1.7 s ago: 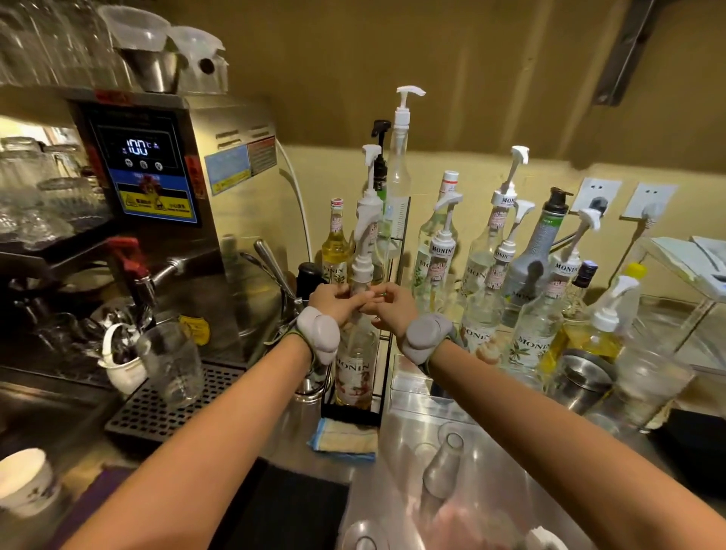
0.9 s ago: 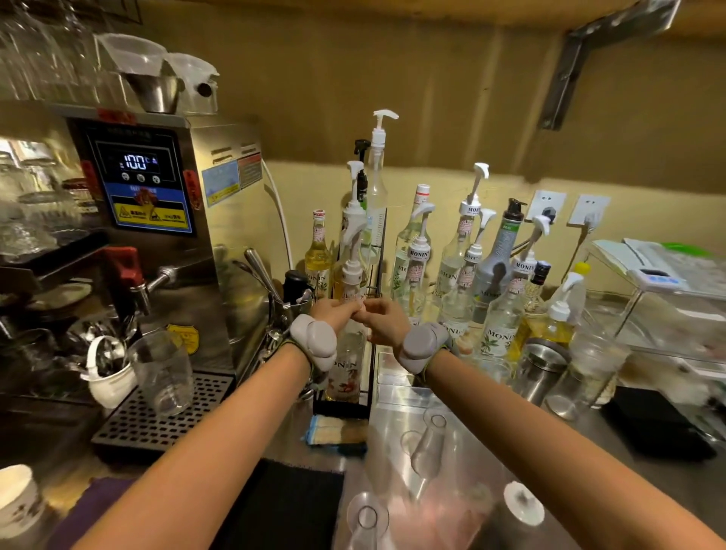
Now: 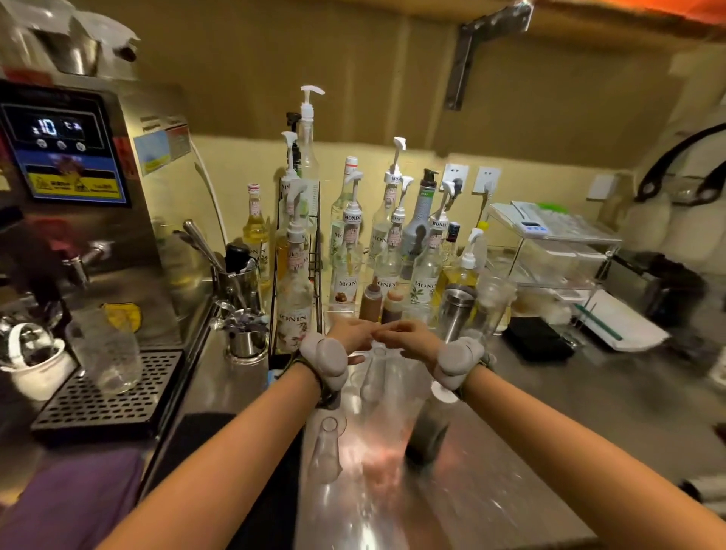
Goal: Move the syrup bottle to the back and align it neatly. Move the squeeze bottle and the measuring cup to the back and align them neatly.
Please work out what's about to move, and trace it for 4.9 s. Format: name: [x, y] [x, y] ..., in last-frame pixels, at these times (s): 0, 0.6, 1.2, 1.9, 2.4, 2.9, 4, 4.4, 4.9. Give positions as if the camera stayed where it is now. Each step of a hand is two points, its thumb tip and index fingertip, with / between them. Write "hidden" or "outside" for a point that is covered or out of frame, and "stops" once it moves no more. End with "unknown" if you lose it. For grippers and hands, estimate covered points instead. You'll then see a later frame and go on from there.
white-capped squeeze bottle with black label: [430, 425] [430, 425] [423, 426] [422, 390] [401, 308] [364, 274] [348, 307] [347, 314] [346, 319]
left hand: [380, 326]/[379, 328] [423, 387]/[425, 366] [444, 433]/[428, 410] [444, 395]/[432, 371] [417, 306]/[411, 291] [370, 275]/[366, 255] [347, 299]/[349, 280] [341, 307]/[346, 285] [345, 314]/[346, 294]
right hand: [378, 334]/[377, 333] [423, 383]/[416, 372] [419, 389]/[422, 385] [428, 371]/[426, 354] [400, 280]/[402, 275] [362, 249]/[367, 243] [337, 284]/[349, 279] [338, 292]/[343, 292] [346, 305]/[346, 298]

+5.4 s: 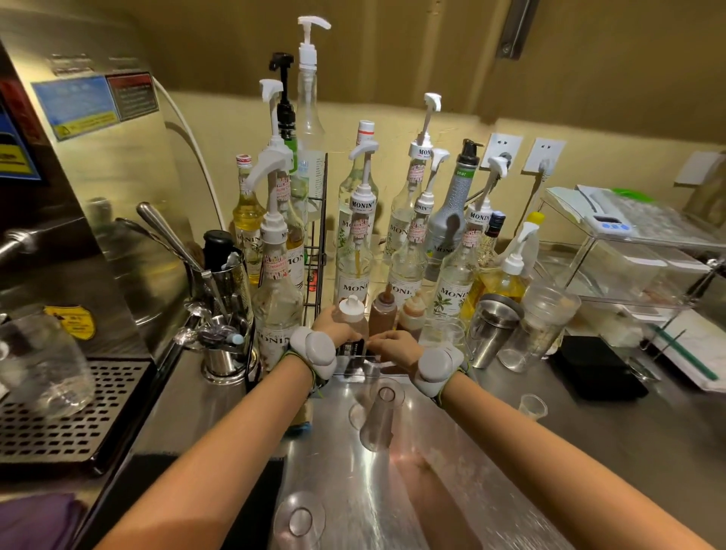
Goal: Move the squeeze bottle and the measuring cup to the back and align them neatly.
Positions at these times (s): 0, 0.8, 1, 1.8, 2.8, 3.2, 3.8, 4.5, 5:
clear plastic measuring cup: [381, 414] [380, 418] [376, 413] [347, 369] [333, 360] stops
clear plastic measuring cup: [298, 526] [298, 526] [298, 526] [298, 526] [298, 526] [298, 526] [302, 540] [356, 447] [364, 389]
left hand: [360, 341]/[343, 313] [383, 377]/[385, 380] [378, 379]/[381, 378] [344, 350]/[349, 364] [318, 381]/[322, 388] [305, 426]/[313, 438] [305, 462]/[316, 472] [358, 407]/[357, 398] [362, 386]/[371, 377]
right hand: [368, 346]/[367, 347] [380, 389]/[390, 388] [382, 387]/[383, 384] [357, 356]/[352, 354] [340, 401]/[337, 401] [323, 446]/[331, 467] [303, 501]/[306, 522] [365, 405]/[360, 414] [378, 378]/[369, 365]

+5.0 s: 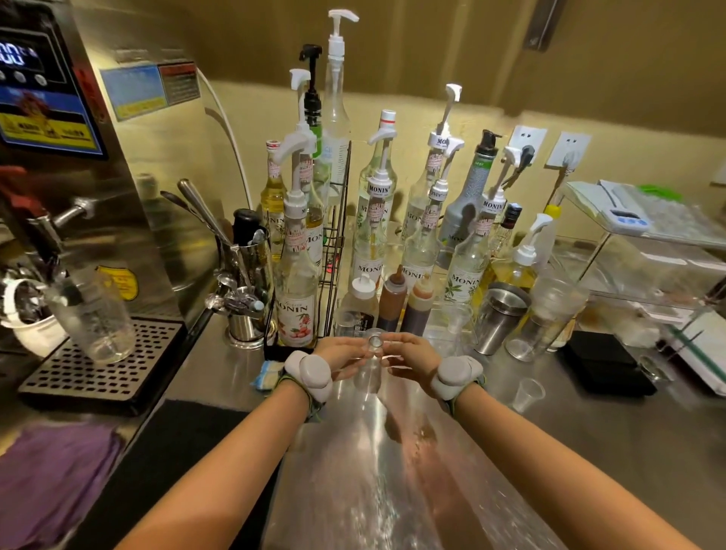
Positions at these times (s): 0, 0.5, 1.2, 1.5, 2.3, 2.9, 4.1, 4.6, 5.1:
clear plastic measuring cup: [370, 361] [372, 341] stops
small clear plastic measuring cup: [525, 397] [525, 397] [525, 397] [525, 397] [528, 399] [513, 387] [397, 349] stops
beige cloth with blue trim: [270, 375] [270, 375] [270, 375] [270, 375] [270, 375] [270, 375] [270, 375] [270, 375] [285, 375]
left hand: [367, 355]/[376, 348] [365, 350]/[370, 350] [382, 361]/[387, 361] [407, 375]/[411, 375] [492, 414]/[499, 419] [478, 405]/[480, 407] [341, 383]/[343, 386] [346, 370]/[346, 369] [273, 370]/[271, 365]
right hand: [383, 350]/[376, 339] [382, 330]/[377, 325] [394, 348]/[388, 351] [416, 371]/[411, 371] [516, 421]/[527, 429] [506, 394]/[508, 387] [398, 363]/[399, 347] [381, 371]/[378, 369] [309, 373]/[302, 368]

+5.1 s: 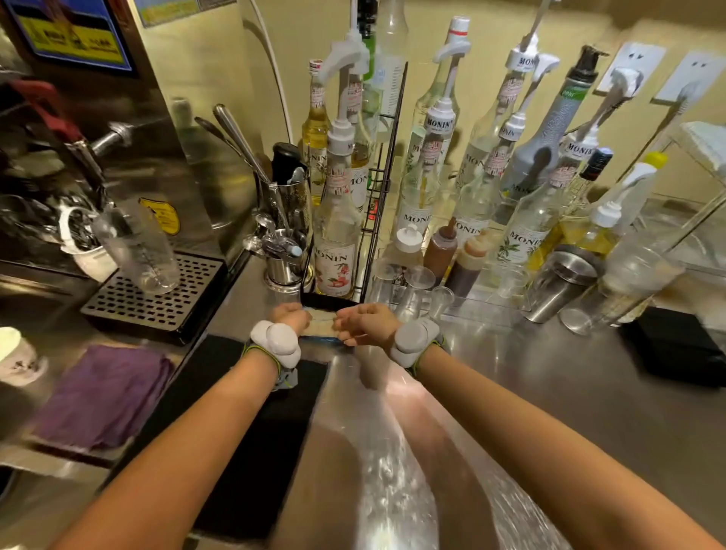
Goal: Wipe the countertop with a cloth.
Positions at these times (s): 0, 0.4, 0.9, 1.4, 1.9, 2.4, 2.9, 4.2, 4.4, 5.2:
beige cloth with blue trim: [321, 324] [324, 332] [342, 339] [386, 385] [416, 417] [432, 476] [443, 430] [440, 401] [441, 420] [462, 454]
left hand: [309, 318]/[308, 312] [316, 325]/[316, 332] [344, 332]/[339, 324] [392, 371]/[388, 356] [391, 390]/[399, 405] [374, 441]/[393, 427] [387, 397]/[400, 374] [447, 394]/[427, 341] [446, 418]/[427, 359] [423, 413]/[383, 367]
right hand: [345, 325]/[338, 319] [338, 334]/[334, 333] [349, 338]/[351, 344] [389, 371]/[387, 378] [487, 398]/[472, 399] [513, 464]/[491, 443] [529, 416]/[521, 406] [450, 389]/[457, 353] [450, 406]/[458, 368] [434, 437]/[466, 384]

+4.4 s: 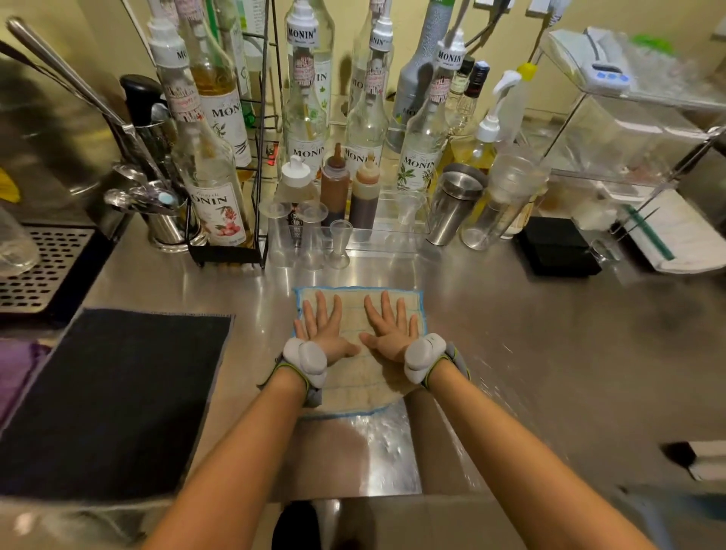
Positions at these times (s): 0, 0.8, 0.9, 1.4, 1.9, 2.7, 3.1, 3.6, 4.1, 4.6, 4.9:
beige cloth with blue trim: [358, 349] [379, 378] [375, 371] [387, 350] [387, 338] [382, 351] [375, 357] [377, 348] [404, 311] [425, 337] [388, 352]
left hand: [358, 345]/[336, 294] [334, 344]/[292, 310] [339, 338]/[293, 305] [343, 316]/[293, 287] [345, 315]/[294, 282] [348, 305]/[294, 279] [341, 307]/[297, 278] [340, 312]/[298, 280] [334, 310]/[298, 279] [333, 315]/[298, 281] [335, 322]/[302, 285]
right hand: [361, 334]/[367, 298] [344, 363]/[372, 311] [340, 354]/[366, 303] [361, 333]/[382, 290] [356, 327]/[382, 281] [358, 327]/[367, 295] [356, 332]/[370, 301] [358, 316]/[379, 287] [379, 286]/[405, 262] [398, 313]/[420, 284] [356, 343]/[374, 301]

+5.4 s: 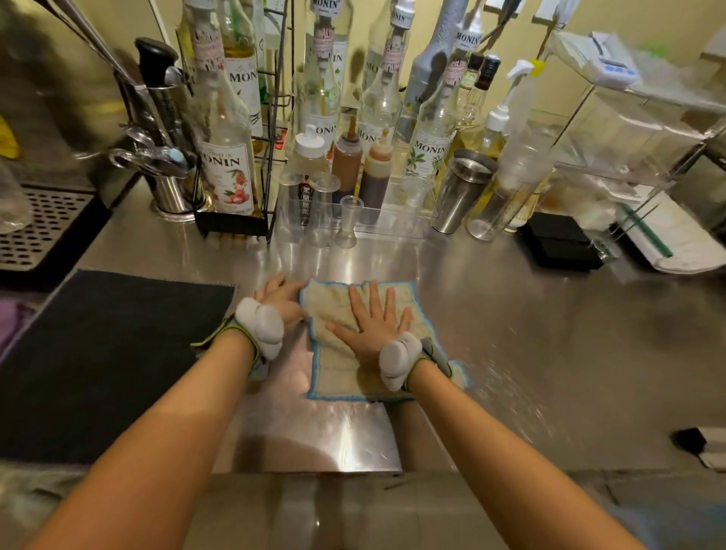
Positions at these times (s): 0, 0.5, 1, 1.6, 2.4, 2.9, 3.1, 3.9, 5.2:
beige cloth with blue trim: [365, 340] [313, 344] [308, 335] [334, 373] [402, 321] [419, 304] [425, 310] [397, 397] [413, 370]
left hand: [309, 311]/[306, 277] [246, 305]/[210, 281] [238, 279]/[221, 264] [325, 334]/[322, 301] [403, 296]/[390, 262] [421, 282]/[400, 250] [424, 288]/[405, 254] [398, 372]/[378, 323] [355, 331]/[337, 298]
right hand: [329, 323]/[352, 284] [274, 321]/[304, 278] [267, 315]/[304, 275] [306, 352]/[335, 302] [391, 302]/[411, 263] [409, 287]/[421, 251] [418, 294]/[429, 255] [386, 381]/[408, 328] [379, 344]/[381, 306]

